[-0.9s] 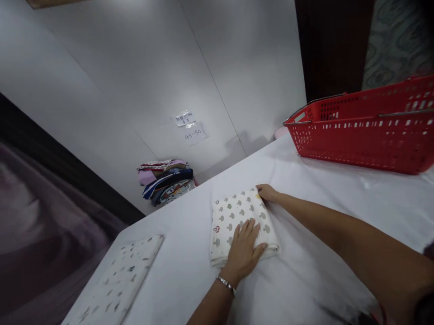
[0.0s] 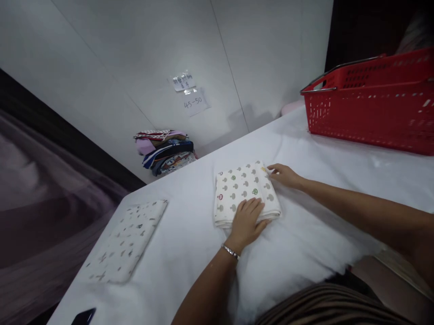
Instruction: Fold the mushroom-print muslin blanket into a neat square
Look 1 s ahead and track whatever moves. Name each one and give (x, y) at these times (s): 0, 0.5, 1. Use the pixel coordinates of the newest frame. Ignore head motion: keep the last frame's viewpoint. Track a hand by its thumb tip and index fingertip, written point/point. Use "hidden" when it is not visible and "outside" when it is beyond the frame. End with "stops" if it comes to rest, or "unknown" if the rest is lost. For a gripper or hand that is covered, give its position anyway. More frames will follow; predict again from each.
left hand: (268, 220)/(267, 205) (260, 216)/(263, 211) (262, 212)/(265, 212)
right hand: (269, 175)/(267, 171) (278, 211)/(274, 210) (280, 210)/(276, 212)

